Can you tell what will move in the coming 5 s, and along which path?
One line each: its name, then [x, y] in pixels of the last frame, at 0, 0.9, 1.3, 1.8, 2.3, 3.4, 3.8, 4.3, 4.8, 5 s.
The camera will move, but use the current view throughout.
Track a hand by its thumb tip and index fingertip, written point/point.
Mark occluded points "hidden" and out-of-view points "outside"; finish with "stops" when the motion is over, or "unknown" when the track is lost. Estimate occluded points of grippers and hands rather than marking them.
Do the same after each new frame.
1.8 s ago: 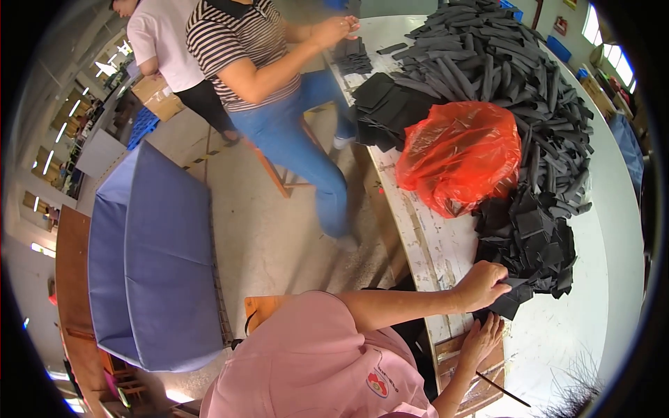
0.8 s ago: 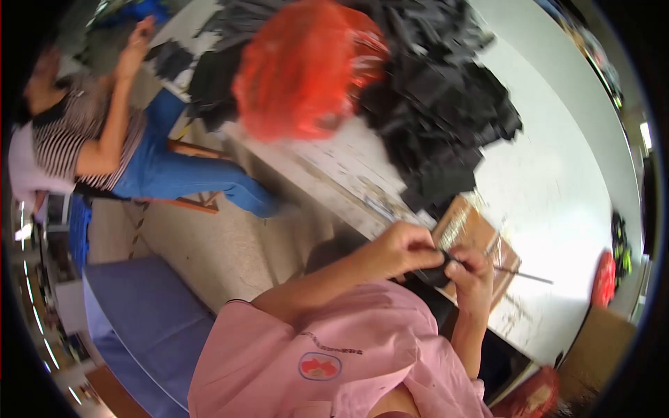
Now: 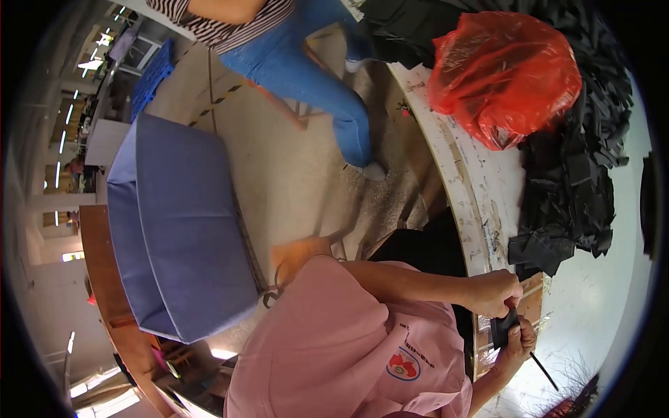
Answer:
black fabric sleeve: [504, 327] [506, 286] [506, 269] [495, 278] [493, 275] [477, 297] [474, 308] [472, 312] [475, 301] [469, 293]
dark handbag with straps: hidden [302, 286] [313, 281] [319, 288] [304, 282] [304, 279] [304, 259] [319, 268] [322, 261] [322, 261]
left hand: [502, 311]/[505, 308] [535, 276]/[534, 268] [336, 253]/[336, 248] [331, 274]/[326, 270] [280, 256]/[278, 254] [336, 280]/[336, 281] [341, 278]/[339, 276] [329, 238]/[318, 219] [346, 217]/[347, 209] [428, 256]/[436, 251]
right hand: [512, 326]/[508, 323] [549, 272]/[552, 266] [532, 278]/[530, 281] [516, 286]/[514, 293] [513, 283]/[510, 292] [495, 314]/[496, 316] [492, 326]/[491, 327] [489, 324]/[487, 325] [490, 313]/[492, 311] [482, 309]/[485, 304]

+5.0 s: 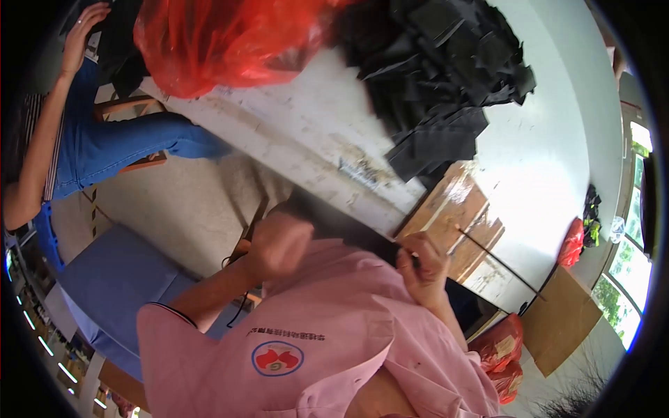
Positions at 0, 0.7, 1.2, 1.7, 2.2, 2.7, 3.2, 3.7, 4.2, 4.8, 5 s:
black fabric sleeve: [376, 243] [394, 233] [357, 247] [375, 235] [428, 232] [451, 246] [440, 292] [466, 298] [508, 264] [512, 271] [511, 275]
flat black fabric piece: hidden hidden hidden hidden hidden hidden hidden hidden [442, 226] [335, 114] [357, 101]
left hand: [305, 236]/[308, 229] [387, 242]/[376, 231] [360, 254]/[357, 239] [379, 244]/[376, 237] [421, 253]/[422, 252] [433, 254]/[439, 245] [439, 287]/[459, 270] [460, 292]/[462, 287] [508, 255]/[516, 251] [386, 136]/[349, 77] [427, 128]/[404, 70]
right hand: [404, 250]/[403, 245] [406, 233]/[409, 231] [362, 247]/[362, 243] [385, 242]/[389, 239] [429, 254]/[436, 250] [447, 265]/[445, 262] [454, 290]/[445, 283] [481, 299]/[470, 301] [519, 259]/[504, 263] [518, 265]/[513, 262] [521, 264]/[512, 266]

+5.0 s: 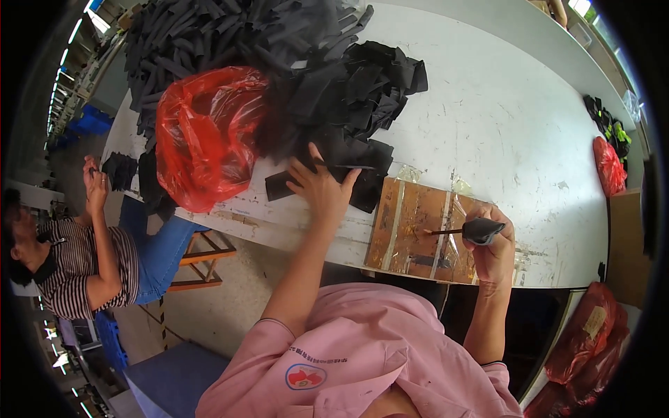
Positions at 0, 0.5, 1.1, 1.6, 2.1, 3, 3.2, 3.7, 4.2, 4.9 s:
black fabric sleeve: [482, 231] [480, 230] [489, 230] [484, 232] [488, 228] [486, 227] [486, 229] [482, 232] [481, 230] [464, 224]
flat black fabric piece: [287, 183] [305, 161] [317, 160] [317, 160] [317, 160] [317, 160] [317, 160] hidden hidden hidden
open red plastic bag: [209, 136] [209, 136] [209, 136] [209, 136] [209, 136] [217, 138] [221, 141] [254, 152] [265, 159] [265, 159]
left hand: [358, 172]/[310, 145] [353, 164]/[331, 146] [301, 178]/[266, 166] [297, 180]/[272, 169] [276, 192]/[262, 172] [217, 205]/[211, 196] [235, 207]/[232, 204] [321, 196]/[313, 193] [420, 262]/[429, 247] [458, 224]/[455, 221]
right hand: [484, 213]/[477, 223] [482, 214]/[481, 225] [492, 212]/[483, 217] [487, 220]/[484, 226] [496, 216]/[487, 221] [489, 218]/[484, 218] [491, 213]/[483, 219] [490, 218]/[483, 227] [492, 213]/[482, 224] [469, 209]/[461, 220]

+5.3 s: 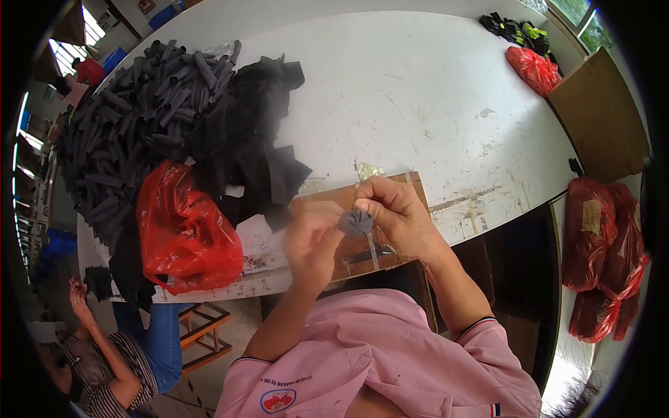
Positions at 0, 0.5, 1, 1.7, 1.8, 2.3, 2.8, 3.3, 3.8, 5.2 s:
black fabric sleeve: [355, 222] [360, 214] [366, 211] [356, 209] [365, 216] [363, 221] [348, 215] [349, 219] [481, 233] hidden
left hand: [347, 227]/[340, 224] [352, 216]/[351, 212] [366, 215]/[372, 202] [365, 216]/[365, 198] [377, 231]/[373, 211] [369, 226]/[371, 212] [328, 213]/[335, 200] [329, 211]/[336, 204] [274, 183]/[260, 181] [319, 262]/[322, 259]
right hand: [356, 199]/[360, 212] [363, 223]/[373, 209] [360, 230]/[376, 224] [361, 228]/[374, 225] [365, 229]/[373, 224] [359, 230]/[371, 227] [360, 227]/[377, 223] [357, 229]/[381, 232] [473, 245]/[462, 261] [333, 260]/[334, 262]

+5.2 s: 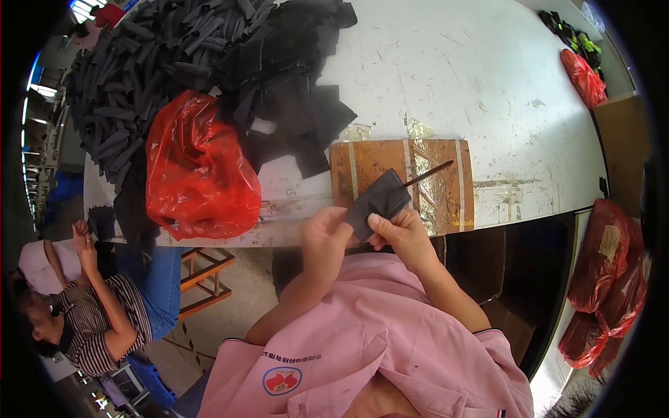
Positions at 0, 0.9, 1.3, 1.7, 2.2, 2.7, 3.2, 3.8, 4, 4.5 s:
black fabric sleeve: [376, 204] [347, 195] [357, 202] [369, 238] [381, 217] [373, 227] [444, 185] [417, 189] [419, 187] [406, 174]
left hand: [351, 220]/[354, 216] [353, 223]/[344, 208] [353, 205]/[350, 196] [360, 245]/[364, 217] [385, 226]/[384, 213] [364, 220]/[357, 211] [411, 139]/[445, 137] [411, 182]/[412, 157] [408, 171]/[396, 130] [406, 181]/[410, 164]
right hand: [368, 220]/[367, 222] [369, 217]/[373, 211] [370, 211]/[367, 219] [378, 226]/[376, 233] [392, 216]/[395, 212] [385, 216]/[384, 222] [469, 164]/[468, 181] [419, 168]/[417, 183] [422, 169]/[414, 184] [406, 191]/[426, 191]

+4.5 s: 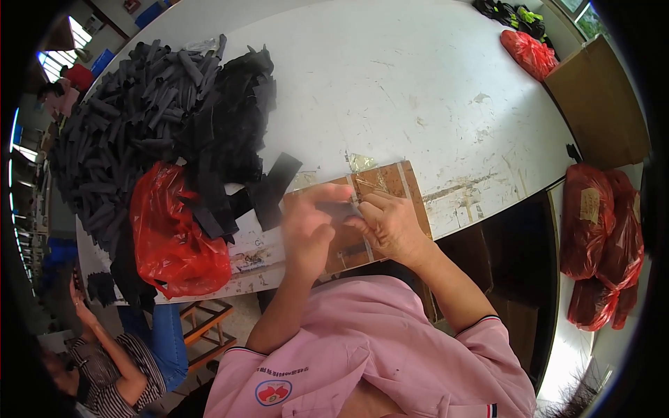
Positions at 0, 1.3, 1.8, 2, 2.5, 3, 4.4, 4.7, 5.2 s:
black fabric sleeve: [340, 211] [481, 239] hidden hidden hidden hidden hidden hidden hidden
black fabric sleeve: [266, 207] [268, 201] [306, 269] [326, 279] [335, 281] [304, 249] [342, 247] [344, 239] [329, 216]
left hand: [331, 219]/[335, 204] [275, 221]/[274, 215] [291, 262]/[298, 258] [303, 269]/[308, 265] [310, 271]/[314, 266] [318, 263]/[316, 261] [338, 250]/[338, 236] [329, 234]/[324, 224] [316, 198]/[339, 183]
right hand: [349, 224]/[368, 219] [476, 242]/[466, 260] [328, 286]/[319, 256] [317, 277]/[317, 266] [325, 273]/[334, 273] [322, 272]/[328, 259] [348, 246]/[354, 243] [356, 231]/[366, 226] [350, 199]/[352, 211]

